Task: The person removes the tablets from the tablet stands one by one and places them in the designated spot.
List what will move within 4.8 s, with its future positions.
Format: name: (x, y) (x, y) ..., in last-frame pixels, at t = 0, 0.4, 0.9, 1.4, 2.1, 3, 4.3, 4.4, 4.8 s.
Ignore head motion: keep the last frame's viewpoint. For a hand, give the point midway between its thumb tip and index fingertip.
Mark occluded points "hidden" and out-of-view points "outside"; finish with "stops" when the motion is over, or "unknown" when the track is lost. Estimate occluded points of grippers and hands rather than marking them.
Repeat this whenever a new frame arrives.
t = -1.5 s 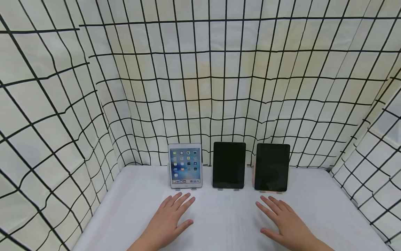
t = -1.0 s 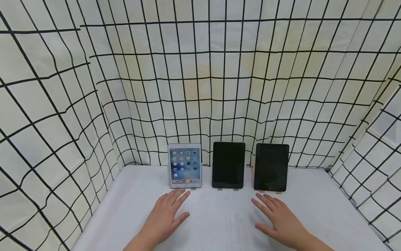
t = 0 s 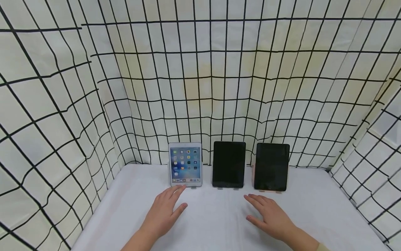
left hand: (179, 193) (178, 192) (175, 186) (173, 182) (169, 180) (165, 177) (159, 166) (159, 165) unknown
right hand: (237, 206) (233, 205) (228, 201) (223, 198) (216, 194) (210, 187) (203, 177) (202, 176) (199, 170)

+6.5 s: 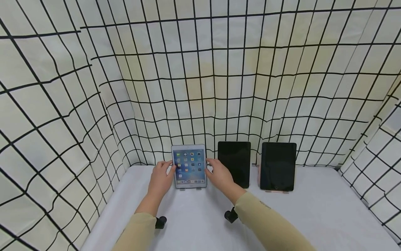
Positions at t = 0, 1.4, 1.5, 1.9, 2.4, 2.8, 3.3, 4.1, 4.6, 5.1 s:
white tablet with lit screen: (190, 167) (190, 167) (190, 167) (189, 168) (191, 167) (192, 170) (194, 175) (194, 181) (191, 190) (188, 199)
left hand: (166, 162) (166, 166) (166, 166) (165, 167) (167, 165) (168, 167) (168, 171) (168, 177) (165, 184) (162, 193)
right hand: (198, 164) (198, 164) (198, 163) (198, 163) (200, 163) (201, 164) (203, 168) (204, 174) (200, 181) (197, 191)

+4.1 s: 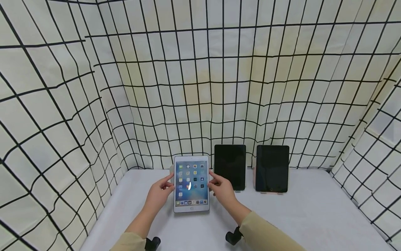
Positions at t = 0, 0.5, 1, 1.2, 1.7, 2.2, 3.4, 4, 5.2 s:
white tablet with lit screen: (192, 183) (189, 192) (185, 201) (185, 205) (182, 213) (180, 220) stops
left hand: (166, 179) (164, 186) (160, 195) (159, 198) (157, 207) (156, 214) stops
right hand: (201, 176) (198, 183) (195, 193) (194, 197) (192, 206) (190, 213) stops

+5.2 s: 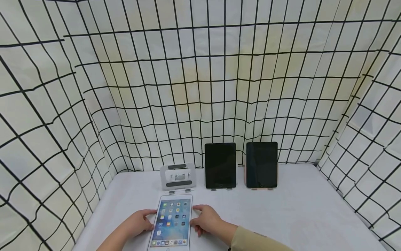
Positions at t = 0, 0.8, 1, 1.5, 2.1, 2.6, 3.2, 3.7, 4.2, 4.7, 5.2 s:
left hand: (149, 219) (153, 210) (158, 208) (170, 205) (179, 197) (183, 193) (187, 186) (191, 181) (192, 176) (194, 172) (198, 166)
right hand: (183, 216) (192, 206) (197, 204) (210, 197) (228, 192) (235, 189) (233, 181) (232, 177) (231, 173) (230, 168) (228, 163)

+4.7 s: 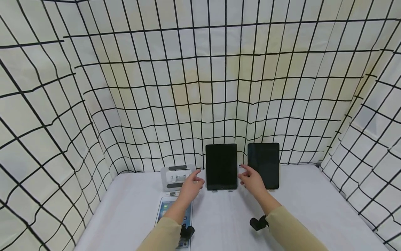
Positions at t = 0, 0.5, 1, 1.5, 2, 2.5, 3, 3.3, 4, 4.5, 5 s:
left hand: (195, 174) (198, 167) (200, 165) (199, 164) (198, 164) (198, 164) (199, 162) (199, 163) (199, 163) (200, 163) (200, 167)
right hand: (231, 169) (229, 164) (228, 161) (227, 161) (228, 161) (229, 162) (230, 163) (230, 163) (230, 163) (231, 164) (232, 168)

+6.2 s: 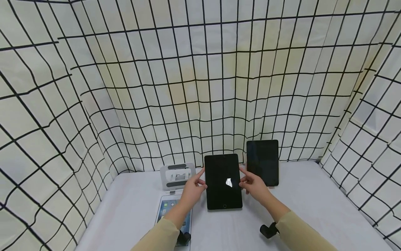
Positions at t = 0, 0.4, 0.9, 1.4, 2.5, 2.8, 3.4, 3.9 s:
black tablet: (223, 181) (224, 186) (225, 193) (226, 202) (227, 219) stops
left hand: (198, 175) (199, 180) (200, 186) (199, 194) (201, 212) stops
right hand: (232, 175) (232, 179) (234, 185) (234, 193) (235, 210) stops

